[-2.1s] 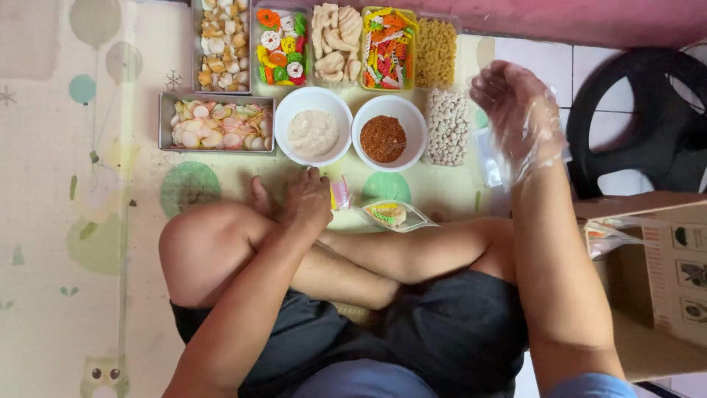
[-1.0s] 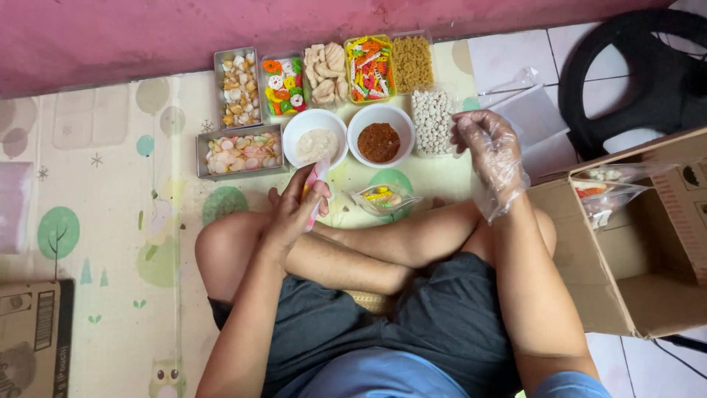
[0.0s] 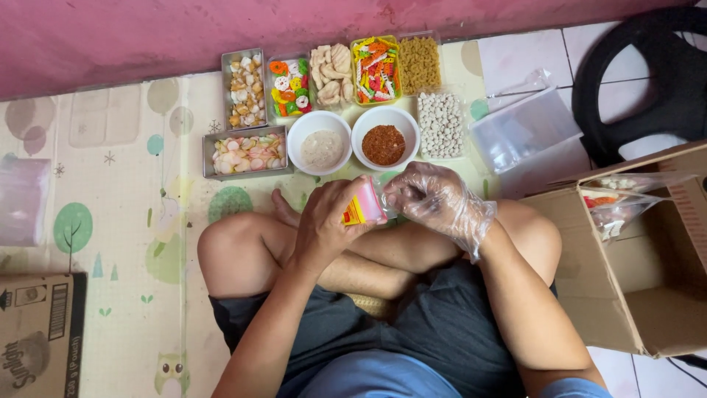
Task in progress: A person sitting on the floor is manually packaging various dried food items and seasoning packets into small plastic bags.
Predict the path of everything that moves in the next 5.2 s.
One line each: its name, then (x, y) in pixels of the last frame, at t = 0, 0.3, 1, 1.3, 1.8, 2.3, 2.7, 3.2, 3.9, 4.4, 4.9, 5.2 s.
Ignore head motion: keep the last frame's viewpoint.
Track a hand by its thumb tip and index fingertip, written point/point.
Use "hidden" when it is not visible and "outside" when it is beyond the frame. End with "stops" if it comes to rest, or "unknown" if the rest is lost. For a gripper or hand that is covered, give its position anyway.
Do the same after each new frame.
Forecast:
pink pack of zip bags with yellow label: (361, 205) (363, 205) (364, 205) (368, 204) (358, 198) (326, 202) (344, 199) stops
small clear zip bag: hidden hidden hidden hidden (385, 187) (425, 150) (422, 150) (413, 144) (367, 92) stops
left hand: (378, 219)/(365, 177) (375, 220)/(366, 179) (373, 213)/(362, 176) (378, 212)/(365, 177) (369, 210)/(351, 174) (332, 216)/(320, 185) (343, 210)/(338, 188) (345, 148)/(343, 131) (363, 79)/(367, 82) (373, 79)/(370, 77) (365, 79)/(367, 82) (364, 76)/(366, 79)
right hand: (388, 197)/(387, 190) (381, 199)/(387, 189) (372, 203)/(379, 187) (379, 199)/(383, 193) (396, 177)/(398, 178) (449, 140)/(446, 145) (444, 140)/(441, 143) (425, 137)/(424, 135) (385, 83)/(390, 80) (373, 79)/(377, 84) (376, 82)/(378, 83) (374, 86)/(375, 85)

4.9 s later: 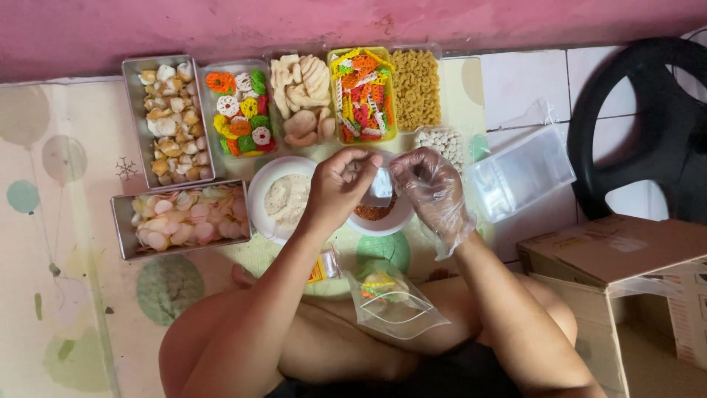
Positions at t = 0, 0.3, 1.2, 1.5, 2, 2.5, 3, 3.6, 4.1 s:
left hand: (376, 162)/(374, 159) (377, 162)/(376, 159) (381, 168)/(381, 162) (382, 172)/(385, 163) (387, 168)/(388, 164) (380, 177)/(375, 176) (375, 180)/(372, 173) (372, 172)/(375, 165) (370, 167)/(371, 162)
right hand: (392, 166)/(393, 166) (387, 171)/(389, 169) (382, 167)/(383, 164) (388, 173)/(394, 164) (392, 171)/(391, 173) (381, 172)/(379, 176) (384, 174)/(375, 179) (383, 170)/(388, 167) (389, 172)/(390, 168)

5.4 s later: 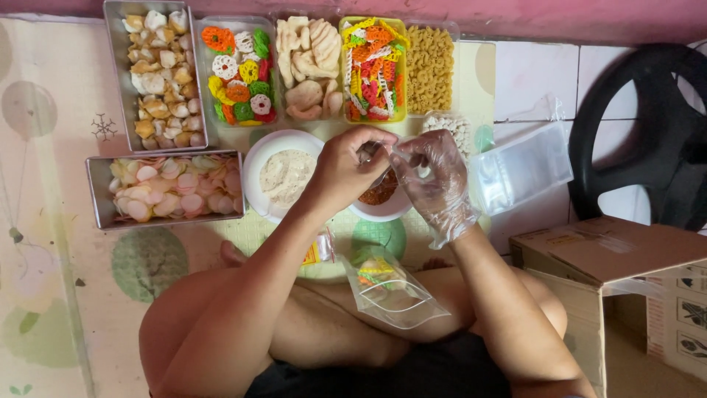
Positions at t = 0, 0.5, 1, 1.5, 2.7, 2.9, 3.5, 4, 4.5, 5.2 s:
small clear zip bag: (387, 164) (392, 165) (387, 165) (384, 166) (395, 157) (397, 157) (399, 156) (391, 188) (394, 169) (402, 150)
left hand: (388, 149)/(392, 136) (399, 146)/(397, 139) (394, 162)/(383, 159) (382, 158)/(377, 161) (405, 164)/(402, 152) (401, 170)/(401, 142) (404, 167)/(408, 135) (394, 167)/(393, 163) (404, 194)/(411, 130) (402, 178)/(404, 123)
right hand: (399, 151)/(404, 146) (400, 151)/(403, 153) (395, 149)/(395, 155) (392, 159)/(390, 151) (402, 163)/(391, 153) (408, 161)/(393, 151) (408, 152)/(399, 155) (397, 170)/(395, 177) (393, 164)/(398, 151) (407, 161)/(412, 135)

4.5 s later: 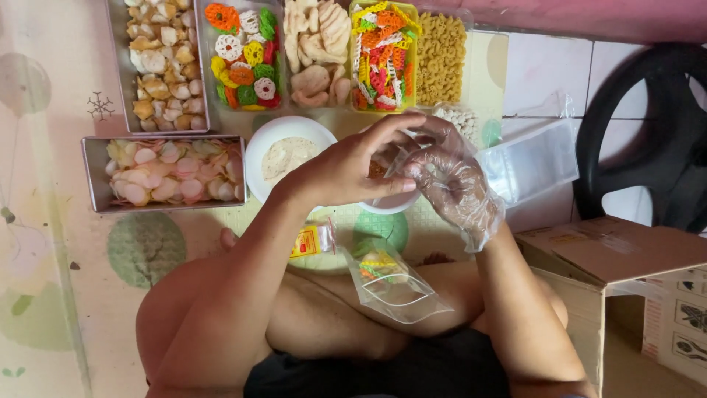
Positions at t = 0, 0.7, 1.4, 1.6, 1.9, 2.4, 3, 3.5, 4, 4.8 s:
small clear zip bag: (404, 160) (413, 140) (401, 127) (403, 123) (403, 118) (429, 89) (450, 63) stops
left hand: (414, 187)/(424, 120) (412, 170)/(416, 112) (407, 149)/(408, 94) (410, 142)/(414, 85) (409, 139)/(411, 82) (434, 106)/(432, 53) (456, 78)/(450, 29) (452, 73)/(445, 32) (452, 73)/(443, 34) (453, 70)/(451, 35)
right hand: (404, 155)/(409, 142) (418, 152)/(424, 125) (472, 117)/(472, 106) (504, 107)/(507, 98) (534, 104)/(541, 94) (456, 78)/(458, 77) (436, 64)/(440, 64) (463, 59)/(457, 50) (467, 46)/(465, 33) (469, 52)/(456, 43)

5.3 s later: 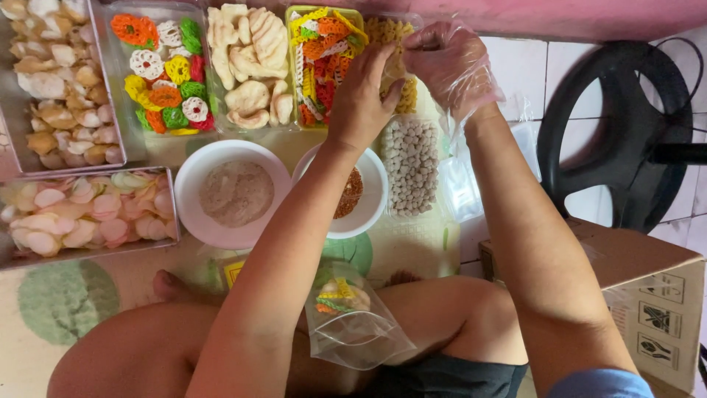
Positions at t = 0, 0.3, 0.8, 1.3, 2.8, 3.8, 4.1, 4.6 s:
small clear zip bag: (393, 69) (393, 67) (392, 69) (381, 57) (392, 69) (379, 58) (379, 59) (393, 68)
left hand: (403, 80)/(392, 46) (402, 80)/(391, 45) (403, 82)/(390, 45) (393, 65)/(374, 29) (402, 79)/(391, 45) (393, 65)/(373, 27) (391, 69)/(375, 29) (397, 78)/(387, 44)
right hand: (409, 55)/(403, 49) (403, 57)/(402, 50) (405, 61)/(393, 56) (417, 62)/(404, 50) (411, 62)/(395, 70) (413, 76)/(394, 65) (409, 75)/(400, 67) (411, 55)/(410, 47)

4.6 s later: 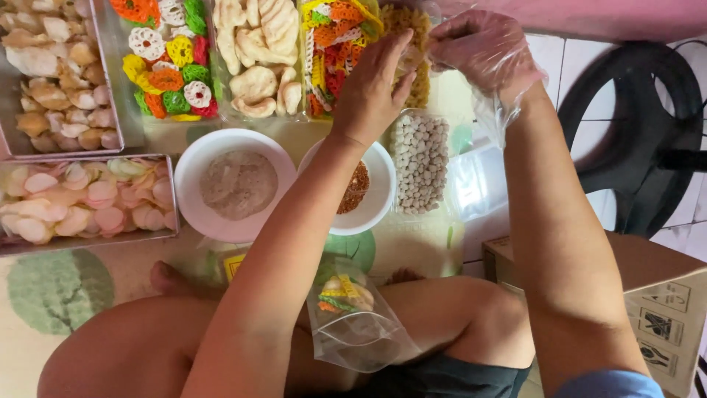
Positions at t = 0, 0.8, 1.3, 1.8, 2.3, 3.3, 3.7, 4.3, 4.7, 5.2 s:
small clear zip bag: (409, 60) (409, 60) (407, 58) (389, 37) (382, 39) (404, 53) (380, 39) (384, 52) (399, 59) (394, 54)
left hand: (412, 71)/(404, 34) (415, 70)/(409, 32) (414, 70)/(409, 31) (403, 45)/(383, 8) (400, 48)/(384, 10) (411, 70)/(403, 29) (399, 48)/(385, 14) (399, 62)/(389, 20) (408, 69)/(398, 29) (406, 68)/(391, 19)
right hand: (430, 47)/(429, 38) (429, 58)/(415, 46) (445, 56)/(413, 43) (411, 77)/(395, 61) (408, 73)/(406, 68) (430, 35)/(421, 30) (426, 90)/(414, 85) (395, 78)/(392, 69) (438, 55)/(426, 50) (437, 41)/(428, 32)

